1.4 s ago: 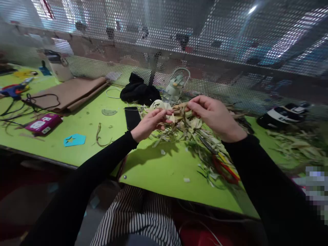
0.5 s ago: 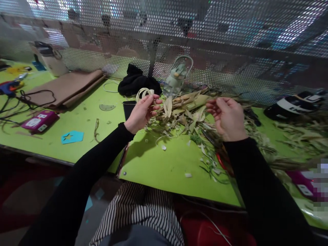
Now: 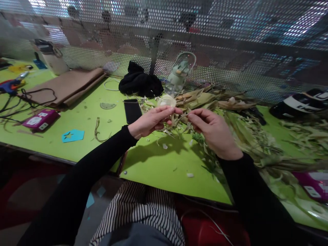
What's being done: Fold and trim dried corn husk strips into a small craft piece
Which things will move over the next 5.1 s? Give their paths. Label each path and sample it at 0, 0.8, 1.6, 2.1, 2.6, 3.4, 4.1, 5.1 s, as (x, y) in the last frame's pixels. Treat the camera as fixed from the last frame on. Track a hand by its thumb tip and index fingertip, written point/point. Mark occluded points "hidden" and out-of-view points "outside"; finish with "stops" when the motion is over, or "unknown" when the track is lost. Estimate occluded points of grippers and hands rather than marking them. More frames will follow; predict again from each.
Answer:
pale corn husk strip: (167, 102) (171, 114) (180, 112) (188, 121) (186, 118) (187, 124) (189, 124) (180, 138)
left hand: (176, 108)/(181, 113) (178, 122)/(174, 130) (180, 118)/(180, 120) (186, 130)/(179, 120) (178, 118)/(176, 114) (178, 120)/(176, 122) (177, 126)/(179, 114) (184, 131)/(183, 134)
right hand: (186, 114)/(186, 117) (181, 120)/(181, 123) (172, 127)/(175, 135) (182, 125)/(177, 126) (179, 124)/(178, 124) (177, 129)/(175, 135) unknown

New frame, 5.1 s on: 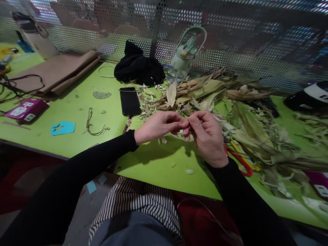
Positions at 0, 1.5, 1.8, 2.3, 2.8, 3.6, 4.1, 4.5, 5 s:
pale corn husk strip: (181, 131) (180, 129) (180, 130) (183, 130) (182, 132) (184, 123) (175, 130) (178, 125) (179, 128)
left hand: (186, 123)/(185, 127) (186, 127)/(188, 124) (182, 130)/(188, 121) (185, 131)/(189, 125) (186, 126)/(185, 128) (182, 122)/(180, 126) (183, 119)/(184, 121) (182, 118)/(181, 117) (187, 122)/(183, 122)
right hand: (189, 116)/(187, 120) (183, 125)/(179, 125) (184, 127)/(178, 123) (185, 121)/(186, 122) (185, 120)/(185, 122) (175, 134)/(172, 137) (176, 133)/(174, 136) (187, 125)/(184, 121) (187, 125)/(186, 124)

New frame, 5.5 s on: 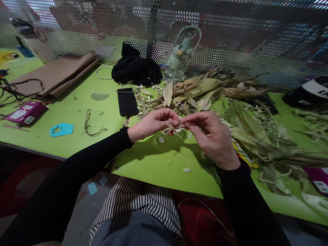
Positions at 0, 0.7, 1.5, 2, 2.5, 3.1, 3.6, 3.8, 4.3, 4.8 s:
pale corn husk strip: (174, 129) (172, 130) (177, 132) (183, 138) (183, 139) (183, 135) (180, 136) (182, 136) (179, 138) (174, 146)
left hand: (180, 123)/(177, 122) (185, 123)/(179, 121) (181, 122)/(177, 115) (176, 120)/(180, 115) (178, 121)/(179, 122) (182, 119)/(179, 122) (184, 116)/(177, 117) (185, 118)/(178, 119) (183, 116)/(176, 118) (181, 118)/(175, 119)
right hand: (186, 124)/(185, 120) (181, 124)/(181, 122) (178, 125)/(178, 118) (180, 120)/(177, 121) (179, 123)/(178, 122) (189, 119)/(188, 121) (186, 122)/(185, 122) (185, 123)/(184, 119) (186, 125)/(185, 126) (183, 127)/(180, 130)

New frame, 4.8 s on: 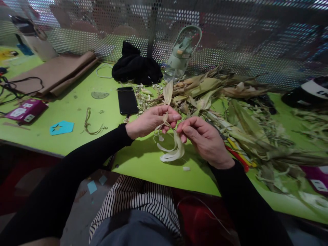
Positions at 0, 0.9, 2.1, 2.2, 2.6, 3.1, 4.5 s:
pale corn husk strip: (174, 145) (174, 144) (174, 139) (175, 138) (172, 136) (178, 143) (179, 138)
left hand: (181, 117)/(175, 118) (182, 122)/(177, 115) (186, 125)/(176, 122) (184, 125)/(174, 122) (178, 126)/(179, 121) (178, 124)/(184, 117) (175, 118)/(172, 118)
right hand: (183, 126)/(180, 129) (184, 126)/(185, 132) (181, 122)/(180, 126) (181, 123)/(182, 126) (176, 126)/(177, 118) (171, 130)/(174, 121) (183, 121)/(182, 126)

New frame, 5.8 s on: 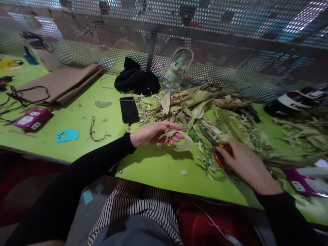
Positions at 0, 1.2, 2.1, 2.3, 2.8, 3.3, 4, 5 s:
pale corn husk strip: (180, 139) (176, 130) (178, 135) (176, 132) (178, 130) (177, 129) (179, 132) (179, 131)
scissors with red and yellow handles: (218, 148) (221, 153) (216, 156) (215, 155) (222, 155) (216, 155) (214, 157) (220, 162)
left hand: (171, 131)/(183, 130) (176, 136)/(175, 126) (177, 137)/(176, 131) (176, 139)/(176, 128) (175, 136)/(176, 123) (173, 137)/(180, 123) (167, 137)/(180, 123) (173, 135)/(176, 124)
right hand: (214, 145)/(218, 148) (216, 160)/(220, 153) (211, 164)/(215, 154) (211, 162)/(216, 154) (217, 163)/(227, 155) (212, 163)/(220, 157) (211, 162)/(218, 161) (214, 170)/(218, 164)

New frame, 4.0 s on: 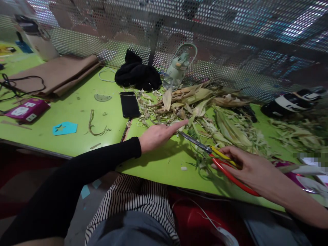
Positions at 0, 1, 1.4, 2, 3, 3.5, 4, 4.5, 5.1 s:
pale corn husk strip: (180, 128) (180, 128) (181, 128) (182, 128) (182, 128) (183, 128) (181, 119) (173, 130) (190, 133)
scissors with red and yellow handles: (214, 154) (220, 159) (218, 160) (216, 162) (225, 160) (231, 153) stops
left hand: (168, 133)/(181, 120) (174, 131)/(177, 120) (176, 133)/(180, 124) (177, 131)/(181, 124) (176, 131)/(180, 123) (180, 133)/(184, 123) (179, 132)/(174, 129) (181, 141)/(173, 145) (173, 134)/(168, 138)
right hand: (211, 159)/(217, 158) (213, 166)/(217, 161) unknown

